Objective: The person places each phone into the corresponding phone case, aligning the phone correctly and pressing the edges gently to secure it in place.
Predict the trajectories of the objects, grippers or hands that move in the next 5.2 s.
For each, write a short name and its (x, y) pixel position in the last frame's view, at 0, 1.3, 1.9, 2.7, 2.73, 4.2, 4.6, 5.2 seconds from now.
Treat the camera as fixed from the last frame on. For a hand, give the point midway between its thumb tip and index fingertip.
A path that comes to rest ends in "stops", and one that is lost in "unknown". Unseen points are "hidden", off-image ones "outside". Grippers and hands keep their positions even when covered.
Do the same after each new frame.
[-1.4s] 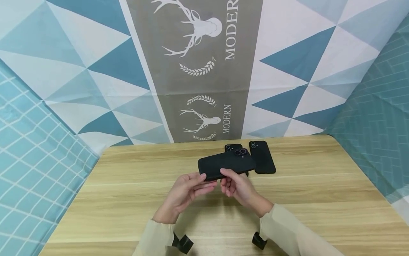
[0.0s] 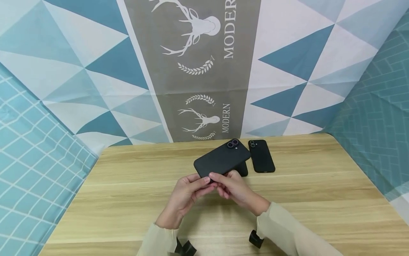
phone in black case: (222, 159) (206, 163) (205, 166) (204, 161) stops
left hand: (207, 180) (201, 178) (191, 170) stops
right hand: (210, 184) (213, 161) (211, 165) (210, 161) (210, 162) (209, 166) stops

